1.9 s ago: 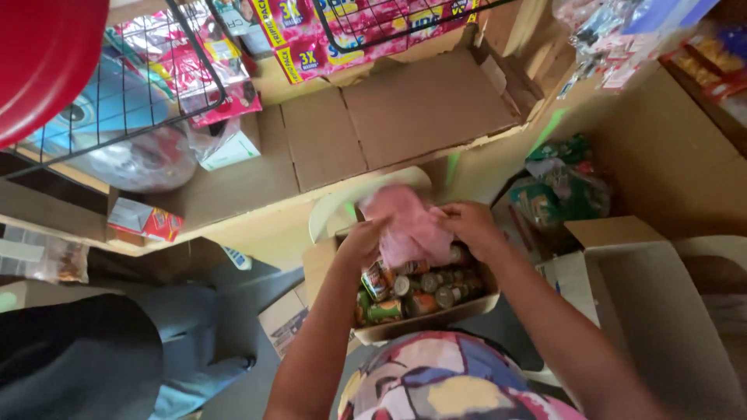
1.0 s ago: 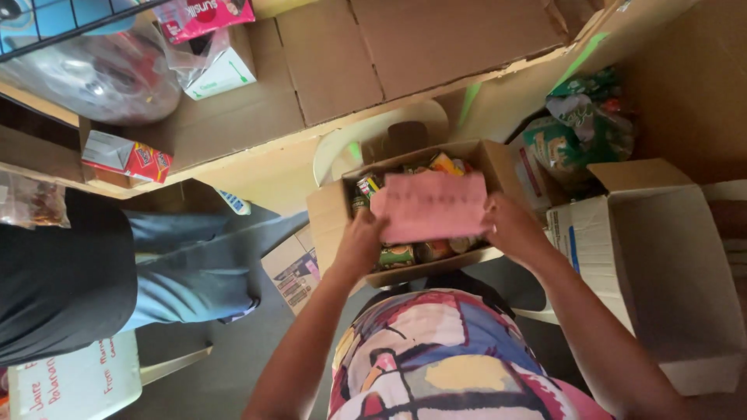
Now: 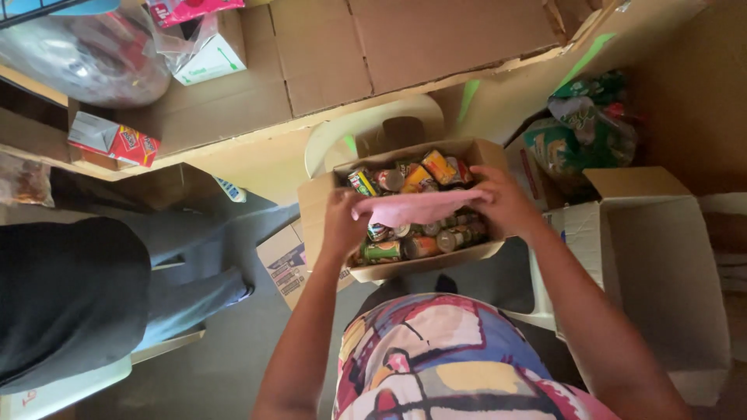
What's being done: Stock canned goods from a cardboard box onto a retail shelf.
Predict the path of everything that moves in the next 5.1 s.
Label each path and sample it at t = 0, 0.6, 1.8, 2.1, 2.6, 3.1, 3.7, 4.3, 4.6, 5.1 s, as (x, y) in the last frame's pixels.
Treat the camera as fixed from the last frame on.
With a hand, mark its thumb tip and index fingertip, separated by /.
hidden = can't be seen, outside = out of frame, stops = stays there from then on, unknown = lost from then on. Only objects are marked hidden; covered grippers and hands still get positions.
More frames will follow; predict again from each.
pink cloth: (418, 208) (450, 214) (436, 184) (439, 182) (483, 207) (439, 189) (413, 132) (464, 41) outside outside
yellow Argentina can: hidden hidden (413, 198) (424, 190) (448, 207) (415, 189) (399, 161) (360, 75) outside outside
left hand: (369, 210)/(365, 199) (470, 223)/(467, 198) (427, 197)/(403, 192) (437, 196)/(424, 176) (467, 216)/(444, 179) (395, 175)/(410, 168) (393, 172)/(387, 135) (373, 73)/(322, 15) outside outside
right hand: (473, 206)/(473, 195) (457, 255)/(444, 221) (431, 194)/(434, 188) (436, 193)/(440, 171) (488, 169)/(466, 163) (437, 212)/(435, 187) (425, 92)/(388, 113) (449, 50)/outside (473, 17)/outside outside

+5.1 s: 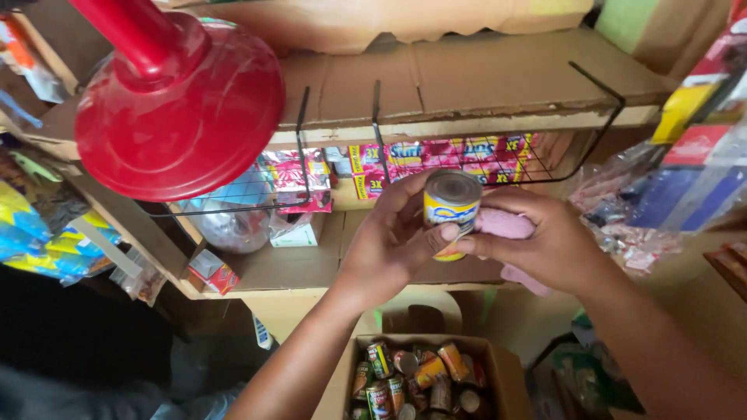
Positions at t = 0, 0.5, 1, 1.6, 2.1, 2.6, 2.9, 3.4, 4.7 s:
pink cloth: (509, 231) (475, 88) (475, 59) (476, 38) outside (464, 15) (549, 130) (450, 362) (430, 318)
yellow Argentina can: (451, 213) (432, 54) (418, 19) outside (408, 6) (419, 2) stops
yellow Argentina can: (431, 371) (431, 371) (431, 371) (431, 371) (431, 371) (431, 371) (431, 371) (431, 371) (428, 345)
left hand: (452, 228)/(438, 170) (431, 60)/(416, 26) (415, 40)/(399, 16) (418, 23)/(403, 16) (415, 28)/(405, 18) (421, 27)/(402, 21) (389, 103)/(393, 101) (390, 340)/(390, 334) (443, 359)/(434, 329)
right hand: (467, 244)/(467, 206) (431, 80)/(435, 69) (430, 48)/(440, 46) (436, 18)/(456, 9) (426, 3)/outside (456, 23)/(464, 2) (505, 120)/(506, 113) (438, 359)/(439, 354) (420, 330)/(419, 308)

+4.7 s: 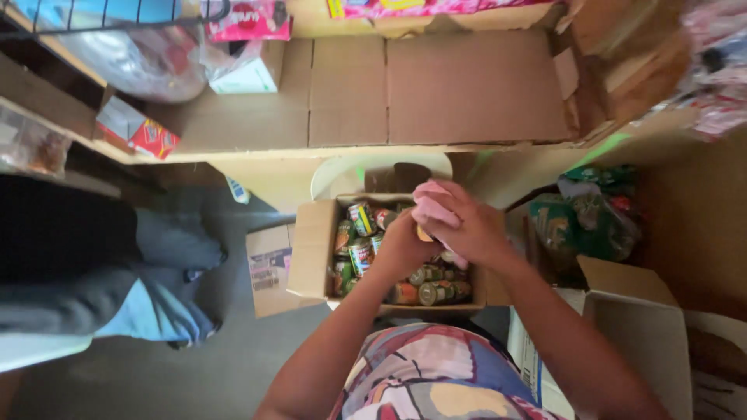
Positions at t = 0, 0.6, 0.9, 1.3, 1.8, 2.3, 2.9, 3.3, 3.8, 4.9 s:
pink cloth: (434, 207) (487, 218) (525, 202) hidden outside outside outside outside (690, 82) (472, 214)
yellow Argentina can: (427, 230) (438, 201) (471, 186) hidden hidden outside hidden hidden hidden hidden
left hand: (444, 245)/(434, 212) (447, 211)/(446, 190) (483, 217)/(474, 171) unknown
right hand: (422, 220)/(421, 195) (478, 216)/(473, 183) (521, 189)/(516, 130) unknown

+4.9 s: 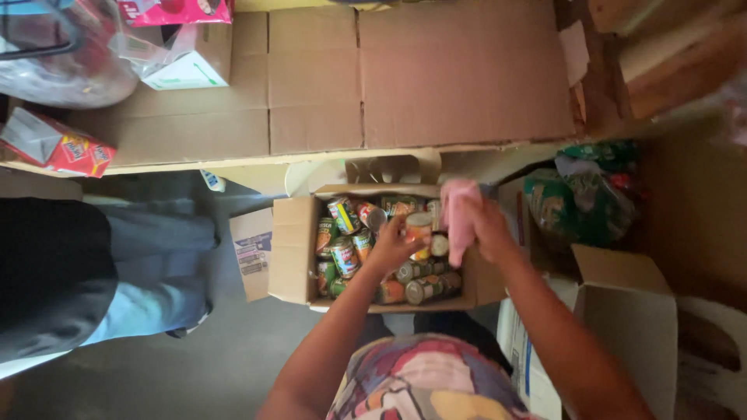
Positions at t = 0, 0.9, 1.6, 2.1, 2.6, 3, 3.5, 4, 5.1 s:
pink cloth: (459, 213) (597, 304) hidden hidden hidden hidden hidden hidden (412, 231)
yellow Argentina can: (418, 234) (487, 262) hidden hidden hidden hidden hidden hidden hidden
left hand: (427, 238)/(410, 213) (471, 304)/(480, 211) unknown
right hand: (439, 222)/(433, 212) (596, 299)/(582, 229) unknown

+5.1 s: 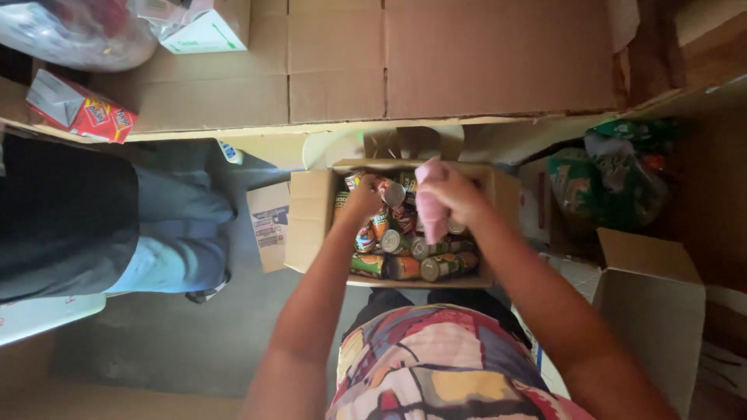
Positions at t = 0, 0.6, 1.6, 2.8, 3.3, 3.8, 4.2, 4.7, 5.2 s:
pink cloth: (432, 201) (398, 211) (475, 238) (549, 241) (482, 178) (498, 150) outside hidden hidden
red and orange can: (389, 191) (380, 183) (467, 219) (490, 250) (457, 106) (487, 77) outside hidden hidden
left hand: (379, 195)/(378, 176) (384, 198)/(390, 181) (458, 243)/(465, 168) (461, 246)/(476, 203) (478, 111)/(452, 50) (465, 91)/(465, 51) (601, 104)/outside unknown
right hand: (421, 189)/(421, 176) (386, 191)/(397, 182) (496, 151)/(463, 152) (583, 187)/(564, 170) (466, 161)/(484, 104) (479, 115)/(504, 60) (723, 154)/outside unknown

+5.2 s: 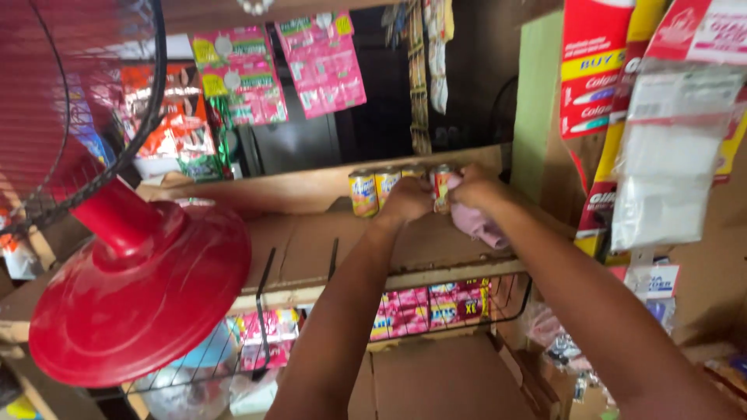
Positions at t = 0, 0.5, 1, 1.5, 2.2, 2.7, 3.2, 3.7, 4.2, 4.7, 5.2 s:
pink cloth: (473, 216) (467, 210) (471, 210) (471, 197) (507, 376) outside outside outside outside outside (486, 388)
dark can with yellow stripe: outside outside outside outside outside outside outside outside outside outside (440, 389)
left hand: (437, 200)/(434, 196) (430, 199)/(433, 193) (427, 195)/(410, 176) (437, 196)/(424, 182) (458, 382)/(459, 358) outside outside outside outside outside (445, 405)/(431, 388)
right hand: (450, 198)/(456, 181) (446, 189)/(455, 182) (447, 192)/(456, 181) (464, 221)/(465, 200) (510, 398)/(496, 348) outside outside outside outside outside (476, 386)/(478, 383)

